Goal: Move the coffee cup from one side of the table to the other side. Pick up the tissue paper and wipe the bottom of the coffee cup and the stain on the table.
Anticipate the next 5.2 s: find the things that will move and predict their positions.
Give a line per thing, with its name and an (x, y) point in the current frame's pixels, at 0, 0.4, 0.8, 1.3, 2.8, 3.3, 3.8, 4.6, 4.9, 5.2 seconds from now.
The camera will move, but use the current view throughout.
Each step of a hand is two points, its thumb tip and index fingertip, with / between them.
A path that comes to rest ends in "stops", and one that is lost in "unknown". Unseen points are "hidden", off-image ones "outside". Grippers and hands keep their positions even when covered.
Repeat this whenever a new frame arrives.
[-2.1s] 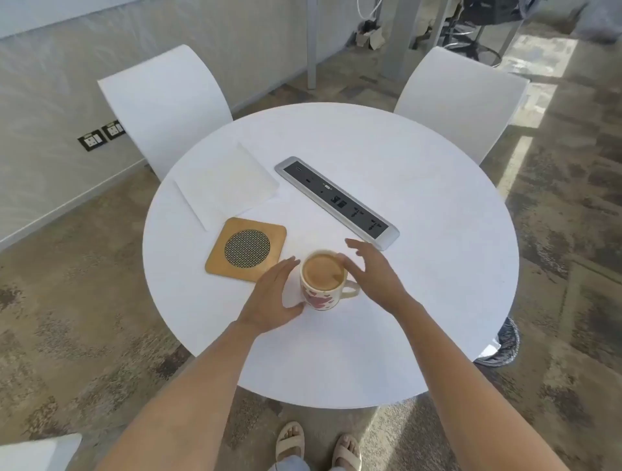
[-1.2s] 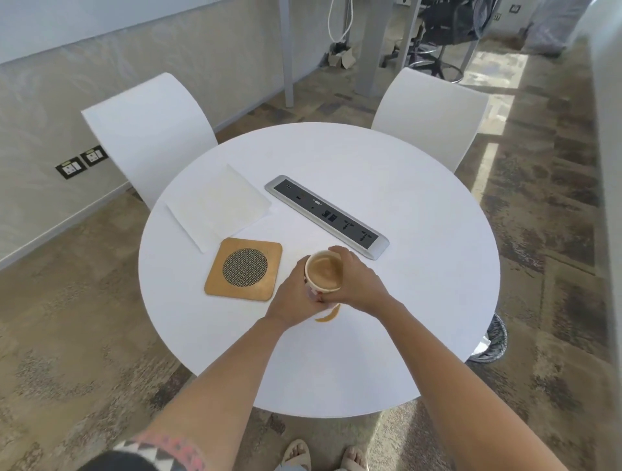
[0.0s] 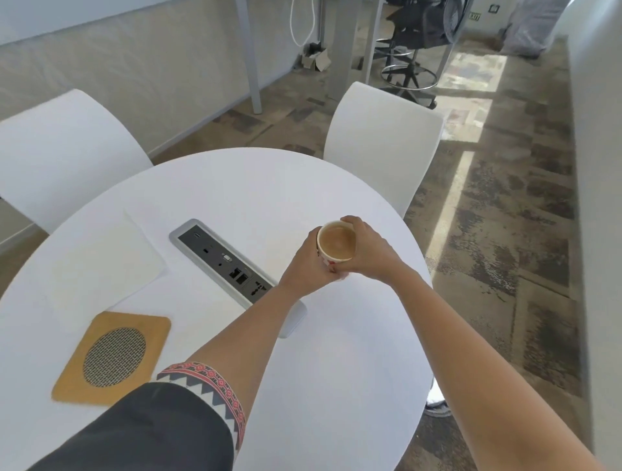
white tissue paper: (101, 272) (101, 272) (101, 272) (101, 272) (106, 262) (113, 225) (200, 212) (390, 251) (396, 266) (392, 290)
left hand: (347, 273)/(334, 232) (348, 273)/(337, 233) (348, 274)/(335, 237) (339, 274)/(327, 236) (60, 274)/(50, 274) (104, 231)/(105, 231) (185, 220)/(199, 219) (315, 250)/(302, 223) (352, 278)/(330, 228) (356, 275)/(331, 231)
right hand: (325, 265)/(340, 221) (327, 265)/(341, 225) (328, 265)/(340, 227) (324, 264)/(340, 223) (150, 256)/(150, 247) (146, 256)/(120, 231) (202, 211)/(216, 199) (400, 226)/(393, 206) (392, 249)/(398, 237) (389, 262)/(381, 252)

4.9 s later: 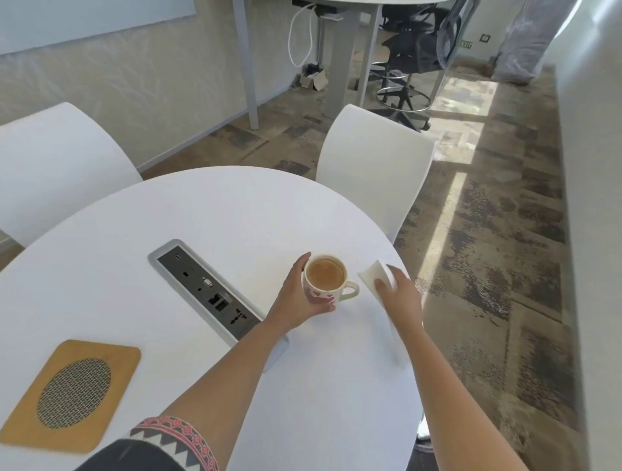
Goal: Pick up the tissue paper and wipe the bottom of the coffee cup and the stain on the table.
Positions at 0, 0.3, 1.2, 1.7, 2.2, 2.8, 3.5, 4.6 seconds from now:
white coffee mug with red hearts: (325, 279) (325, 278) (335, 253) (341, 251) (332, 242) (343, 243) (343, 235) (324, 231)
white tissue paper: (383, 296) (379, 319) (339, 336) (317, 334) (325, 338) (312, 332) (329, 341) (325, 324)
left hand: (336, 310)/(315, 255) (341, 306)/(316, 257) (355, 279)/(329, 227) (362, 281)/(334, 223) (356, 272)/(325, 215) (366, 277)/(336, 213) (370, 269)/(338, 206) (351, 262)/(317, 204)
right hand: (379, 279)/(385, 265) (377, 292)/(369, 280) (339, 295)/(342, 280) (324, 277)/(317, 264) (334, 289)/(340, 276) (322, 260)/(317, 245) (343, 283)/(345, 277) (358, 281)/(345, 280)

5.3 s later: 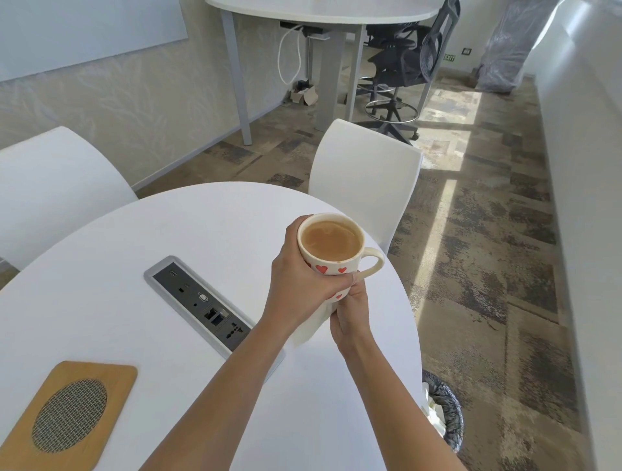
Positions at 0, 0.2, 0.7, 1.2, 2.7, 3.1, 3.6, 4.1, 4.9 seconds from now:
white coffee mug with red hearts: (330, 249) (332, 246) (326, 245) (307, 242) (276, 242) (283, 244) (292, 247) (303, 256) (308, 272)
white tissue paper: (316, 320) (321, 319) (304, 335) (320, 311) (346, 290) (318, 309) (305, 300) (361, 280) (410, 272)
left hand: (358, 281)/(320, 219) (361, 280)/(323, 218) (350, 277)/(316, 217) (334, 269)/(297, 218) (302, 260)/(269, 223) (305, 264)/(276, 226) (314, 268)/(286, 229) (322, 276)/(298, 239) (326, 291)/(301, 255)
right hand: (324, 275)/(326, 262) (330, 280)/(344, 271) (306, 291)/(307, 274) (348, 281)/(355, 269) (335, 300)/(343, 279) (316, 325)/(309, 301) (287, 320)/(274, 305) (358, 291)/(353, 271) (407, 274)/(409, 262)

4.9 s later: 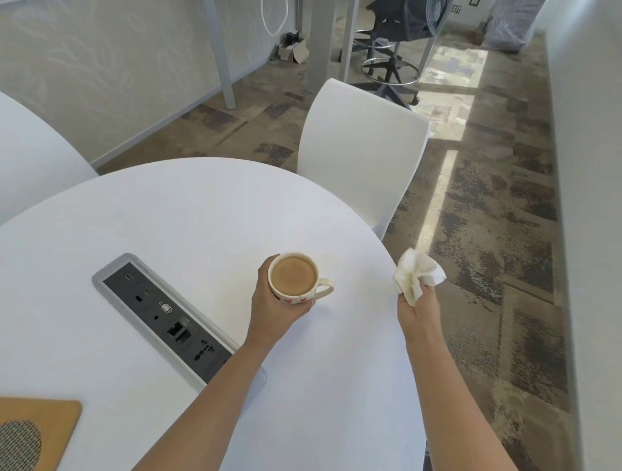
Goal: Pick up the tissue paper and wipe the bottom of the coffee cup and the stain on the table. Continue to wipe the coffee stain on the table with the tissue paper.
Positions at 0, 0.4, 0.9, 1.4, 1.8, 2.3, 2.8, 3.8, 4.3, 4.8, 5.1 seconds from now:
white tissue paper: (417, 274) (401, 272) (339, 344) outside outside outside outside outside outside outside outside
left hand: (315, 302)/(285, 258) (310, 313)/(268, 258) (197, 377)/(179, 343) outside outside outside outside outside outside outside outside
right hand: (413, 276)/(416, 262) (395, 273)/(399, 261) (340, 341)/(336, 332) outside outside outside outside outside outside outside outside

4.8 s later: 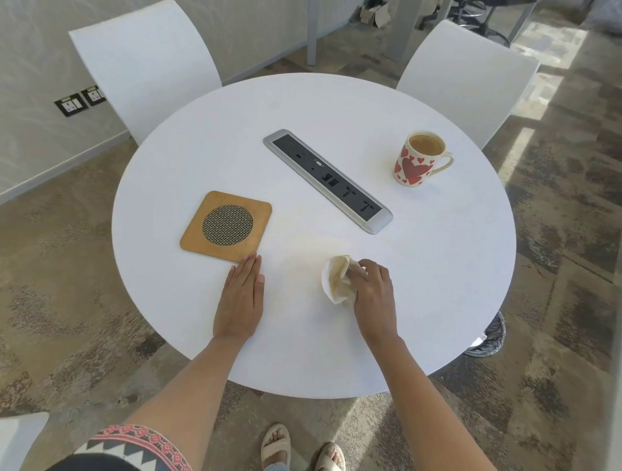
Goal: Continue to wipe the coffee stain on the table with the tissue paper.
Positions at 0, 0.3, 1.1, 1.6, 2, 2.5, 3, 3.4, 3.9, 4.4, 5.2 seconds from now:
white tissue paper: (338, 279) (332, 273) (346, 273) (337, 280) (300, 289) (269, 257) (338, 258) (353, 294) (414, 265) (335, 315) (313, 255)
right hand: (364, 298)/(350, 275) (330, 275)/(341, 275) (360, 276)/(359, 264) (337, 299)/(336, 298) (315, 304)/(303, 288) (275, 269)/(272, 260) (348, 270)/(335, 258) (352, 316)/(348, 297) (416, 276)/(417, 264) (334, 335)/(339, 314) (316, 269)/(309, 258)

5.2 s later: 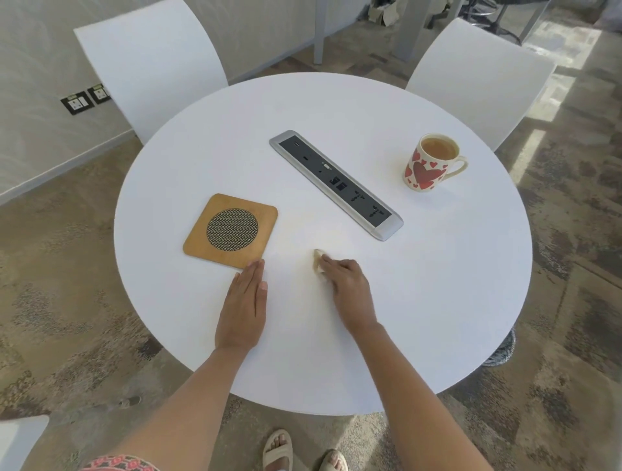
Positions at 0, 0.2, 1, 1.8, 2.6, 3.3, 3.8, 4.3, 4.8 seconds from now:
white tissue paper: (320, 262) (340, 232) hidden (433, 313) (353, 286) (288, 284) (406, 264) (298, 341) (372, 281)
left hand: (261, 283)/(260, 259) (260, 283)/(259, 259) (247, 276)/(256, 259) (266, 293)/(262, 269) (283, 286)/(277, 262) (286, 279)/(281, 255) (286, 282)/(284, 256) (298, 274)/(300, 252) (362, 264)/(372, 277)
right hand: (323, 277)/(316, 266) (337, 236)/(334, 245) (275, 329)/(246, 319) (453, 342)/(442, 308) (365, 296)/(358, 280) (305, 292)/(287, 285) (420, 292)/(417, 264) (298, 381)/(290, 343) (368, 288)/(367, 270)

